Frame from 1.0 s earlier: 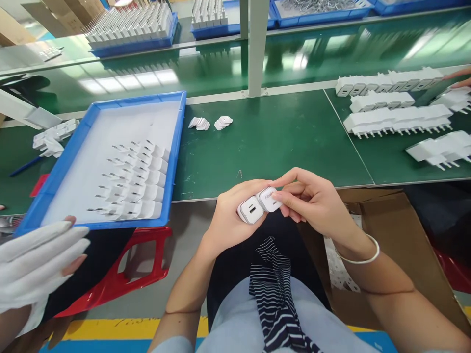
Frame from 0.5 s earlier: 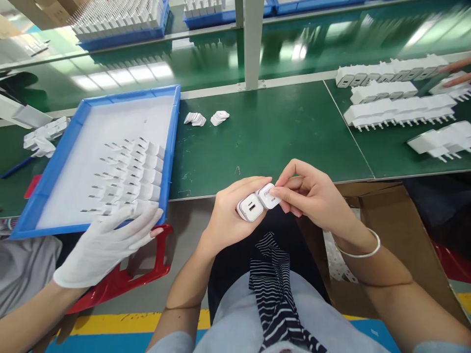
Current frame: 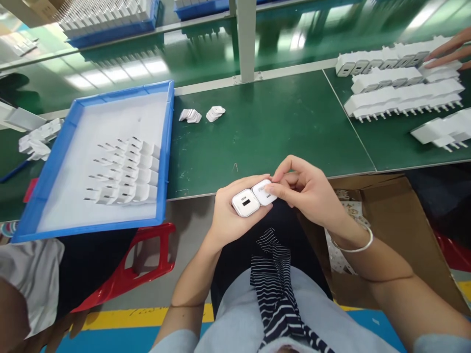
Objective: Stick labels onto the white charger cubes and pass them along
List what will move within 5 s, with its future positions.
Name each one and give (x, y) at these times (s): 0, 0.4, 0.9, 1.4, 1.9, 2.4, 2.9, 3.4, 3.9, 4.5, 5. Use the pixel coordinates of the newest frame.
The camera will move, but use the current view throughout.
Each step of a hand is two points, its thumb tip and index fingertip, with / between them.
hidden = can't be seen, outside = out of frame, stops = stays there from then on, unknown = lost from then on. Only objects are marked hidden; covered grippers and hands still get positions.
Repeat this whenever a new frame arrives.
pair of white charger cubes: (255, 198) (247, 196) (214, 219) (202, 222) (216, 202) (239, 165) (235, 169) (239, 180) (232, 182) (237, 186) (229, 188)
stack of white labels: (216, 114) (216, 114) (216, 114) (210, 112) (242, 186) (244, 143) (238, 145) (238, 152) (232, 156) (236, 161) (230, 164)
left hand: (275, 208)/(273, 180) (264, 200)/(259, 176) (231, 221)/(224, 198) (221, 230)/(216, 203) (219, 227)/(243, 177) (255, 175)/(251, 153) (252, 177)/(250, 157) (252, 189)/(253, 165) (254, 199)/(252, 166) (259, 204)/(256, 171) (252, 204)/(246, 170)
right hand: (262, 191)/(279, 186) (250, 204)/(262, 184) (220, 122)/(211, 102) (213, 119)/(212, 111) (256, 195)/(241, 191) (248, 152)/(237, 147) (243, 150)/(236, 145) (240, 152)/(241, 163) (238, 154)/(241, 163) (243, 167)/(251, 166) (250, 162)/(242, 161)

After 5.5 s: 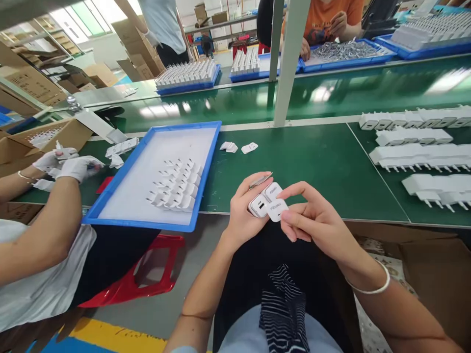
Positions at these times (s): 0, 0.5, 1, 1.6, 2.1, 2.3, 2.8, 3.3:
white printed label: (277, 210) (289, 200) (284, 198) (273, 214) (272, 214) (271, 214) (272, 211) (263, 207)
right hand: (280, 209)/(280, 203) (287, 203)/(292, 200) (286, 200)/(286, 206) (276, 215)/(285, 210) (274, 213)/(283, 211) (274, 213)/(284, 211) (270, 210)/(285, 209) (279, 209)/(284, 208)

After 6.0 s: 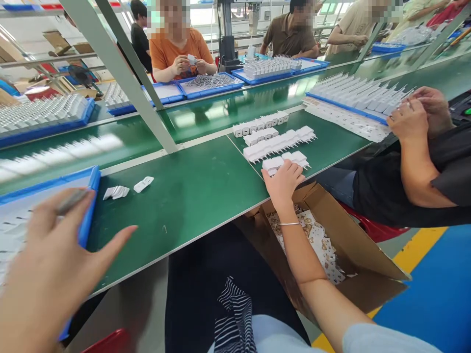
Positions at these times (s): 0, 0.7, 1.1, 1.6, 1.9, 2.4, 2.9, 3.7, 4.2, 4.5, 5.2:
stack of white labels: (72, 202) (210, 213) (198, 228) (200, 231) (188, 230) (184, 243) (183, 246) (186, 245) (186, 241) (187, 237) (193, 229)
white charger cube: hidden (206, 240) (174, 260) (174, 262) (190, 260) (193, 270) (192, 271) (195, 270) (192, 268) (194, 263) (197, 256)
white charger cube: hidden (223, 226) (196, 247) (194, 251) (206, 241) (204, 247) (201, 247) (204, 246) (202, 245) (205, 241) (210, 237)
white printed label: hidden hidden hidden hidden (222, 239) (207, 246) (205, 245) (207, 245) (205, 243) (206, 240) (210, 237)
left hand: (131, 228)/(98, 190) (237, 239)/(228, 217) (209, 274)/(211, 237) (200, 276)/(211, 240) (213, 247)/(204, 228) (210, 249)/(195, 232) (209, 249)/(191, 236) (209, 249)/(195, 235) (208, 247)/(195, 233) (210, 245)/(199, 229) (215, 242)/(207, 227)
right hand: (266, 169)/(283, 163) (215, 253)/(232, 231) (217, 239)/(219, 225) (219, 229)/(221, 230) (223, 236)/(230, 240) (209, 243)/(218, 250) (206, 243)/(216, 253) (209, 242)/(217, 252) (208, 241)/(217, 248) (209, 239)/(217, 245) (209, 237)/(222, 244)

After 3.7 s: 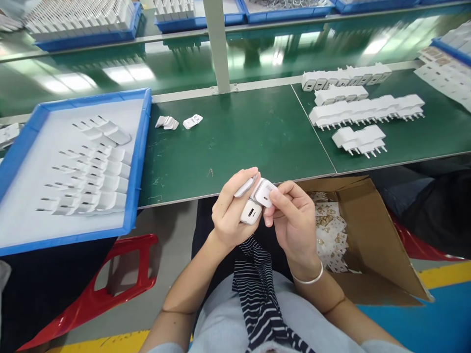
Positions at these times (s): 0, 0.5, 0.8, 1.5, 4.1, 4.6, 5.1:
stack of white labels: (244, 186) (245, 182) (244, 179) (248, 174) hidden (234, 171) (222, 171)
white charger cube: (251, 212) (249, 209) (247, 205) (247, 200) hidden (226, 193) (212, 195)
white charger cube: (264, 193) (263, 192) (262, 189) (264, 187) hidden (243, 186) (226, 182)
white printed label: (266, 193) (264, 191) (263, 188) (265, 187) hidden (243, 186) (239, 197)

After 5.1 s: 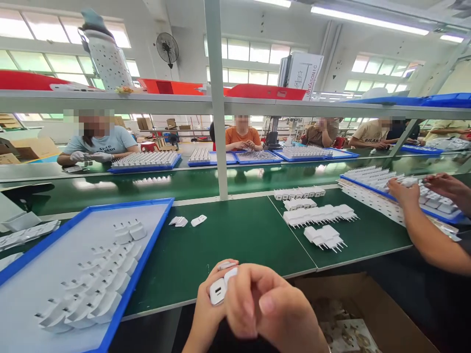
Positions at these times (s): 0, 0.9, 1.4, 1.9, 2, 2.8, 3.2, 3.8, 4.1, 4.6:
stack of white labels: (228, 265) (227, 299) (236, 289) (255, 293) (258, 290) (242, 270) (251, 276) (258, 278) stops
white charger cube: (218, 291) (206, 344) (216, 330) (238, 341) (241, 335) (252, 301) (252, 317) (253, 322) (254, 325) (259, 320)
white charger cube: (231, 277) (232, 330) (237, 316) (266, 337) (268, 330) (260, 277) (266, 289) (270, 295) stops
white printed label: (242, 293) (230, 324) (236, 312) (265, 334) (268, 326) (260, 276) (266, 289) (270, 295) stops
white printed label: hidden hidden hidden hidden hidden (274, 312) (262, 309) (264, 315) stops
left hand: (244, 294)/(239, 272) outside/(242, 312) outside/(251, 305) outside/(275, 319) outside/(276, 315) (265, 283)/(256, 266) (275, 303)/(269, 277) (281, 317)/(279, 285) (284, 321)/(282, 287) (283, 314)/(281, 284)
right hand: (260, 302)/(254, 309) (241, 302)/(239, 292) (250, 289)/(251, 279) (264, 299)/(264, 300) (267, 296)/(264, 297) (280, 319)/(280, 347) (264, 314)/(270, 334) (267, 319)/(273, 337) stops

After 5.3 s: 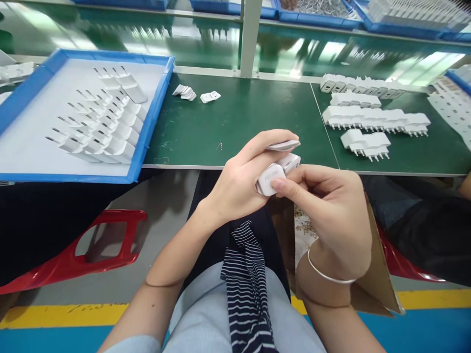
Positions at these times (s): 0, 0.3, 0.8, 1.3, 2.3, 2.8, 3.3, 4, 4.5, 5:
stack of white labels: (283, 145) (285, 147) (281, 150) (275, 145) (268, 148) (271, 151) (265, 160) (139, 150) hidden hidden
white charger cube: (269, 181) (269, 183) (266, 183) (258, 179) (255, 186) (256, 190) (249, 190) (137, 185) (50, 87) hidden
white charger cube: (291, 163) (291, 163) (286, 164) (287, 170) (283, 174) (286, 180) (275, 178) (228, 169) (126, 79) (105, 89)
white printed label: (291, 163) (291, 162) (286, 163) (288, 170) (284, 176) (288, 183) (279, 180) (228, 171) hidden hidden
white printed label: (272, 179) (272, 181) (268, 182) (258, 178) (255, 185) (256, 190) (249, 190) (137, 184) hidden hidden
left hand: (302, 181)/(312, 156) (299, 179)/(311, 159) (294, 179)/(300, 164) (297, 186)/(311, 158) (282, 181)/(302, 152) (286, 187)/(303, 161) (272, 185)/(289, 160) (185, 188)/(172, 159) (62, 66)/(47, 77) (114, 93)/(110, 92)
right hand: (269, 179)/(285, 202) (265, 177)/(289, 204) (258, 177)/(284, 201) (293, 184)/(311, 215) (249, 201)/(277, 151) (263, 196)/(282, 157) (253, 180)/(266, 160) (232, 161)/(224, 152) (109, 70)/(106, 63) (110, 96)/(97, 79)

